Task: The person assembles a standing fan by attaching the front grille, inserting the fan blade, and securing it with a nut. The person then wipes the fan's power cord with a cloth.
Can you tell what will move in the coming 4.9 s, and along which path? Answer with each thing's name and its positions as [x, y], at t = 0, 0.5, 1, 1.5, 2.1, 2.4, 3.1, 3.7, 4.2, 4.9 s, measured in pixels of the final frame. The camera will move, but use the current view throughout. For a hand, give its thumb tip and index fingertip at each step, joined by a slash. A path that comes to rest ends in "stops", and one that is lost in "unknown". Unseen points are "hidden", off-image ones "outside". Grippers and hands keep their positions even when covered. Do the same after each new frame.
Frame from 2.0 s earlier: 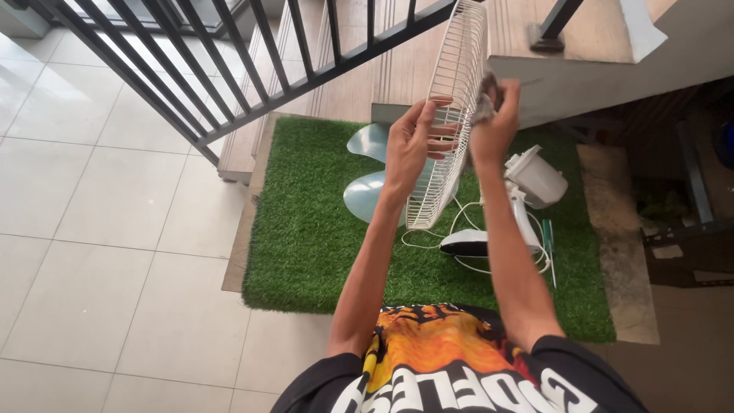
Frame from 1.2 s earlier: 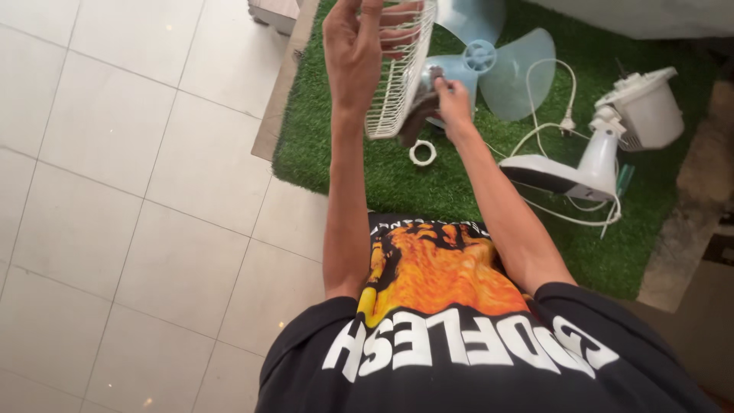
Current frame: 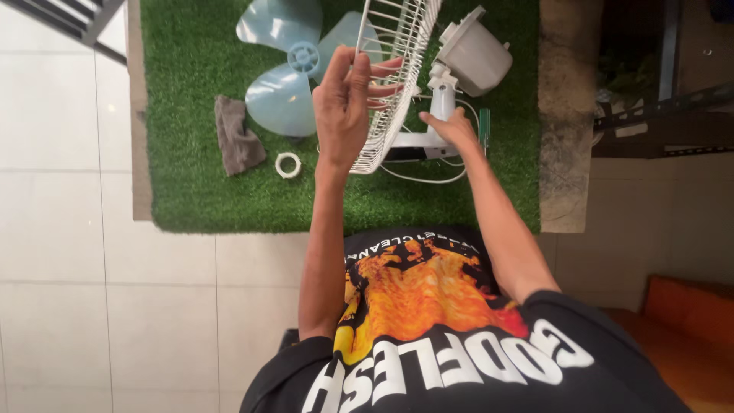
white wire fan grille: [398, 63] [330, 66] [340, 63] [377, 54] [392, 63] [381, 65] [456, 61] [447, 83] [444, 84] [443, 90]
white fan body with motor and base: [444, 103] [450, 109] [441, 116] [443, 140] [442, 151] [435, 147] [409, 132] stops
left hand: [360, 59]/[373, 64] [310, 75]/[325, 78] [320, 50]/[330, 60] [362, 51]/[371, 58] [425, 56]/[420, 52] [412, 50]/[410, 35] [454, 142]/[449, 123] [427, 99]/[430, 63] [426, 105]/[429, 71] [424, 111]/[427, 77]
right hand: [423, 115]/[461, 107] [433, 138]/[456, 118] [430, 135]/[436, 120] [438, 163]/[435, 163] [432, 168]/[446, 160] [425, 163]/[458, 151] [505, 150]/[512, 113] [491, 168]/[494, 132] [489, 173]/[491, 141] [433, 99]/[444, 66]

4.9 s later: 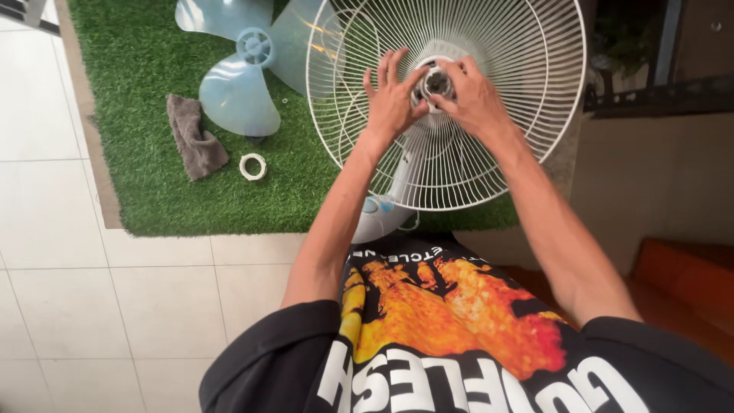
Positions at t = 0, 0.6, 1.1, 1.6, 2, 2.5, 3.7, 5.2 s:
white wire fan grille: [443, 80] [435, 79] [439, 83] [462, 73] [424, 98] [357, 98] stops
white plastic ring nut: [252, 166] [252, 166] [252, 166] [252, 166] [261, 172] [236, 184] [289, 172] [280, 168]
light blue three-blade propeller: [253, 46] [253, 46] [253, 46] [253, 46] [253, 46] [253, 46] [253, 46] [184, 75]
left hand: [423, 106]/[425, 68] [423, 100]/[419, 64] [421, 95]/[412, 63] [255, 94]/[256, 81] [258, 162]/[253, 157] [264, 182]/[236, 167] [260, 136]/[256, 134] [224, 150]/[221, 146]
right hand: [432, 99]/[444, 60] [427, 94]/[437, 65] [438, 99]/[445, 66] [456, 97]/[483, 52] [454, 79]/[464, 43] [246, 192]/[240, 167] [298, 167]/[295, 154] [290, 184]/[294, 144]

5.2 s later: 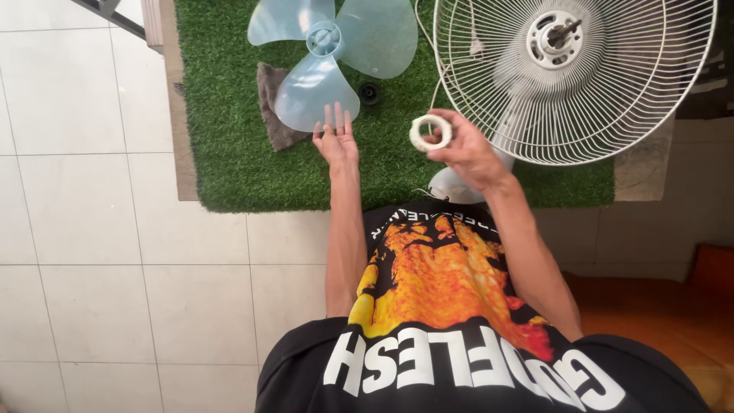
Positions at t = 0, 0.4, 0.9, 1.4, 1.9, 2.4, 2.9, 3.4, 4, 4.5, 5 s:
white wire fan grille: [567, 41] [567, 41] [550, 23] [554, 23] [554, 37] [556, 40] [556, 36] [555, 32] stops
white plastic ring nut: [430, 133] [506, 106] [541, 33] [536, 43] [541, 48] [545, 49] [549, 41] [544, 44] [545, 41] [544, 42] [540, 44]
left hand: [323, 126]/[320, 122] [337, 123]/[330, 120] [498, 64]/[505, 30] [511, 75]/[515, 36] [515, 91]/[517, 42] [526, 90]/[521, 45] [523, 88]/[518, 43] [522, 94]/[520, 37] [522, 97]/[523, 34] [528, 98]/[521, 34] [525, 96]/[520, 28]
right hand: [429, 153]/[429, 114] [504, 130]/[508, 86] [519, 68]/[551, 22] [515, 79]/[541, 29] [536, 85]/[539, 35] [552, 80]/[530, 38] [541, 79]/[545, 28] [543, 78]/[542, 32] [536, 78]/[544, 28] [537, 81]/[543, 29] [518, 80]/[554, 39]

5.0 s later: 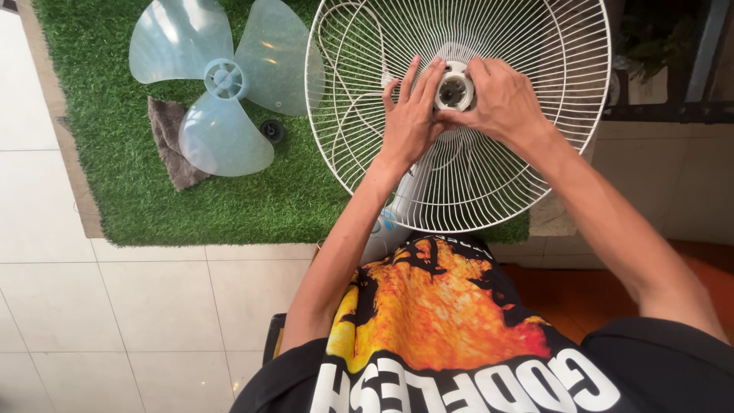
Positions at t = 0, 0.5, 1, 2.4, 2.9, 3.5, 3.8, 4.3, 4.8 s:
right hand: [441, 120]/[474, 77] [452, 121]/[480, 77] [461, 129]/[483, 96] [465, 115]/[449, 67] [433, 86]/[470, 106] [440, 105]/[476, 73] [440, 98]/[479, 111] [450, 111]/[468, 67] [451, 129]/[483, 72]

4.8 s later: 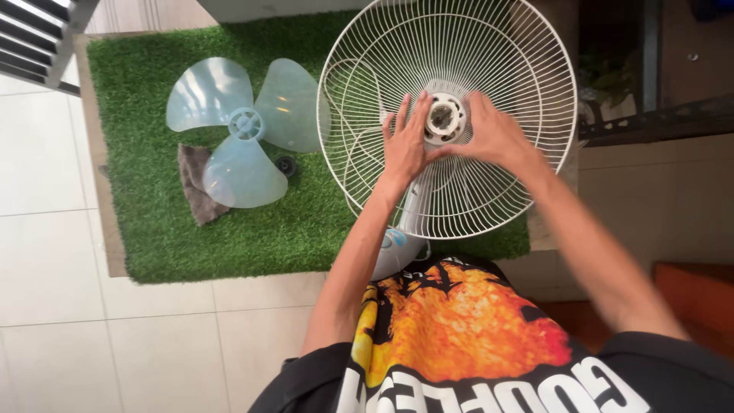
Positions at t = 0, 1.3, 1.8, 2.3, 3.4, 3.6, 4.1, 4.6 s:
right hand: [443, 152]/[466, 103] [423, 126]/[462, 121] [436, 135]/[451, 95] [424, 126]/[459, 97] [455, 135]/[440, 92] [451, 138]/[443, 99] [420, 129]/[458, 123] [432, 130]/[449, 99]

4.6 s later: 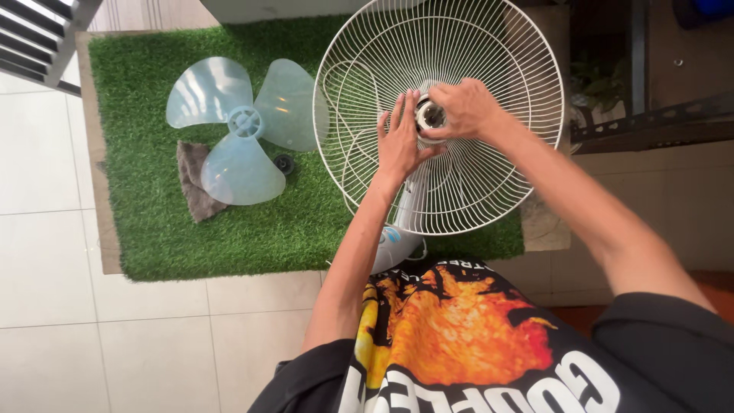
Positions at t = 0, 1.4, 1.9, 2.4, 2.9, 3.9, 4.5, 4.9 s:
right hand: [425, 129]/[441, 99] [416, 127]/[438, 102] [428, 132]/[440, 99] [423, 133]/[443, 97] [414, 116]/[448, 99] [425, 132]/[439, 96] [418, 120]/[443, 104] [422, 118]/[446, 102]

